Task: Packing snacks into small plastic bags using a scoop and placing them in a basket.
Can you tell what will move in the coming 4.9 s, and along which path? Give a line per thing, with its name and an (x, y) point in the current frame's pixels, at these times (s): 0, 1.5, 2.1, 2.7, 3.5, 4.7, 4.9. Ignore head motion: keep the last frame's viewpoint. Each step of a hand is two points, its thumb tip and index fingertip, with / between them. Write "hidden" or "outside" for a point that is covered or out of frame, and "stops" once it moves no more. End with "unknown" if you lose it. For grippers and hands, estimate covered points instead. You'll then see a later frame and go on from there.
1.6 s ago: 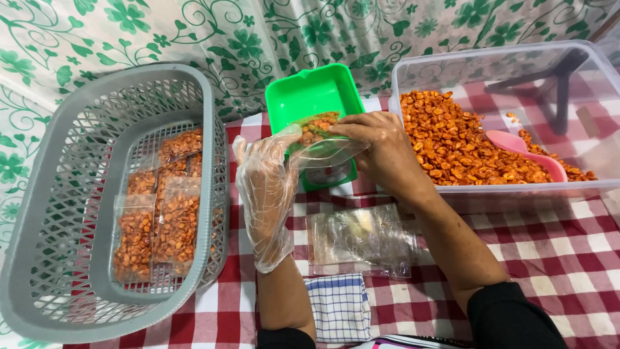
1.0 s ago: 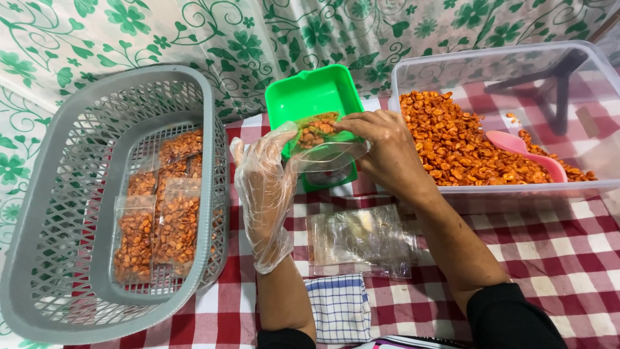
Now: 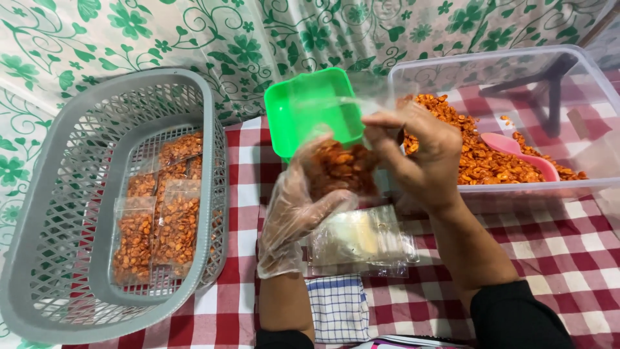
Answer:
clear bag filled with orange snacks: (339, 155) (363, 195) (363, 199) (365, 204) (361, 183) (374, 177) (370, 175)
left hand: (360, 200)/(330, 130) (356, 167)/(367, 166) (362, 170)/(364, 168) (359, 172)/(358, 168) (347, 169)/(345, 124) (383, 184)/(357, 129) (392, 183)/(366, 126)
right hand: (366, 130)/(366, 123) (387, 164)/(376, 168) (382, 170)/(380, 175) (373, 175)/(372, 175) (385, 207)/(367, 196) (378, 152)/(373, 126) (382, 155)/(384, 114)

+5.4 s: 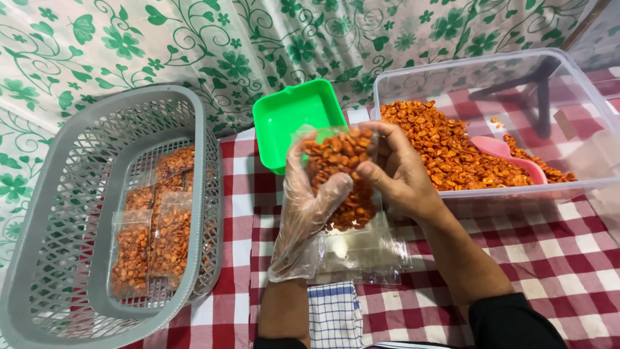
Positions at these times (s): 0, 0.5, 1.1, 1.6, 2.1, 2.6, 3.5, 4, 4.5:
clear bag filled with orange snacks: (343, 178) (332, 168) (346, 156) (344, 157) (358, 169) (339, 160) (107, 190) (154, 162) (153, 165)
small clear plastic bag: (358, 252) (358, 252) (358, 252) (358, 252) (358, 252) (358, 252) (358, 252) (358, 252) (346, 244)
left hand: (346, 180)/(313, 132) (357, 206)/(310, 130) (363, 199)/(321, 132) (361, 186)/(343, 150) (306, 219)/(313, 150) (320, 213)/(310, 169) (91, 181)/(88, 161) (150, 176)/(119, 160) (249, 203)/(243, 166)
right hand: (358, 166)/(360, 123) (355, 181)/(348, 135) (361, 169)/(366, 119) (364, 175)/(364, 141) (370, 182)/(367, 167) (343, 198)/(359, 182) (156, 196)/(142, 181) (246, 237)/(238, 234) (360, 245)/(350, 227)

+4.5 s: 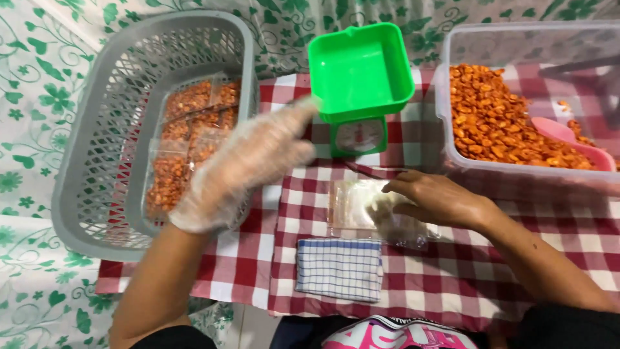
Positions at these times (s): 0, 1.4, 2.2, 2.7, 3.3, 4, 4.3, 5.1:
small clear plastic bag: (376, 208) (434, 200) (446, 184) (423, 169) (430, 170) (426, 177) (423, 179) (422, 170)
pink plastic scoop: (570, 139) (570, 139) (570, 139) (567, 138) (564, 137) (582, 125) (549, 116) (562, 92)
left hand: (300, 148)/(297, 109) (476, 188)/(458, 149) (524, 195)/(530, 108) (493, 179)/(480, 119) (503, 174)/(483, 120) (493, 190)/(478, 119) (480, 190)/(476, 118) (471, 181)/(466, 114)
right hand: (397, 210)/(389, 191) (450, 162)/(451, 148) (541, 153)/(544, 123) (565, 135)/(554, 124) (572, 143)/(576, 140) outside/(613, 134) (600, 113)/(584, 118) (618, 110)/(609, 110)

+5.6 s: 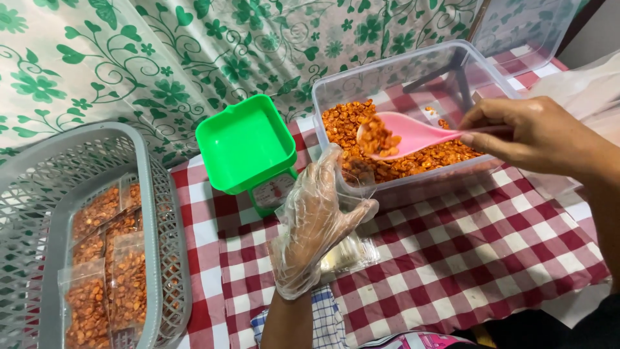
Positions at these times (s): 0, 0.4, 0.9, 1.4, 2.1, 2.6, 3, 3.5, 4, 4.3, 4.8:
small clear plastic bag: (339, 199) (341, 199) (340, 195) (339, 191) (342, 190) stops
pink plastic scoop: (412, 136) (402, 154) (391, 156) (388, 138) (424, 118) (407, 106) (411, 101) (400, 153) (379, 162) (423, 98) (417, 116)
left hand: (373, 200)/(336, 148) (374, 201)/(335, 148) (372, 195)/(334, 145) (371, 188)/(331, 144) (372, 193)/(341, 143) (372, 194)/(341, 143) (374, 189)/(339, 145) (374, 192)/(335, 143) (373, 186)/(335, 140) (374, 186)/(336, 142) (366, 176)/(331, 134)
right hand: (466, 146)/(460, 134) (457, 163)/(454, 149) (451, 155)/(460, 170) (450, 151)/(452, 150) (444, 123)/(447, 122) (430, 108)/(430, 109) (451, 114)/(447, 110) (462, 166)/(452, 152) (447, 165)/(433, 168) (463, 102)/(491, 117) (435, 117)/(435, 117)

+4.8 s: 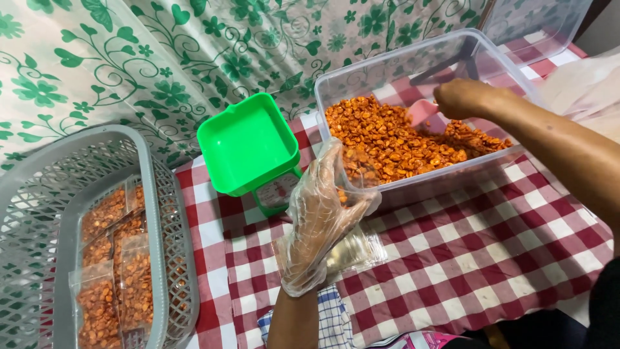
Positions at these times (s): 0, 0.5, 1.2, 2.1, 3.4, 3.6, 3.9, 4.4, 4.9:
pink plastic scoop: (423, 111) (409, 100) (411, 122) (441, 110) (421, 109) (414, 133) (399, 155) (384, 155) (386, 135)
left hand: (369, 181)/(333, 137) (374, 192)/(337, 143) (373, 191)/(335, 143) (373, 192)/(336, 143) (373, 190)/(336, 142) (375, 191)/(336, 143) (374, 193)/(337, 142) (369, 187)/(331, 138) (368, 192)/(332, 136)
right hand: (443, 112)/(442, 112) (439, 97)/(438, 102) (475, 132)/(465, 124) (472, 97)/(471, 109) (469, 118)/(462, 113) (480, 139)/(467, 129) (456, 158)/(450, 151) (443, 155)/(450, 161) (454, 169)/(443, 139)

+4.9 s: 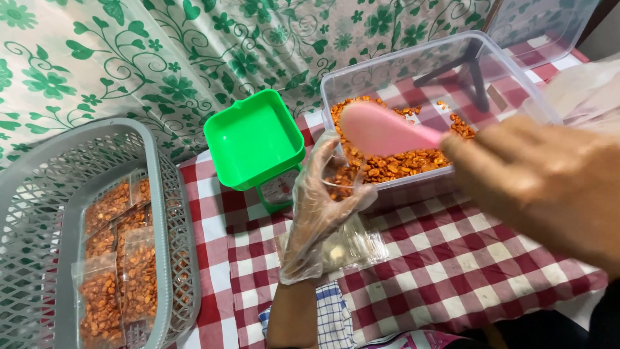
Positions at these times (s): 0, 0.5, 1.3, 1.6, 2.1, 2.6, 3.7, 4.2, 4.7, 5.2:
pink plastic scoop: (392, 133) (461, 118) (410, 99) (415, 88) (408, 132) (382, 157) (417, 103) (411, 87) (403, 133) (422, 95)
left hand: (372, 189)/(338, 133) (371, 188)/(337, 138) (372, 187)/(340, 140) (372, 182)/(338, 136) (374, 184)/(336, 133) (378, 181)/(339, 131) (375, 180)/(337, 130) (373, 180)/(338, 131) (379, 182)/(329, 127) (371, 177)/(325, 128)
right hand: (459, 167)/(449, 137) (485, 102)/(494, 113) (441, 97)/(439, 99) (455, 94)/(446, 91) (482, 141)/(464, 125) (458, 180)/(433, 164) (436, 98)/(437, 108) (447, 91)/(443, 93) (475, 146)/(463, 138) (471, 107)/(491, 119)

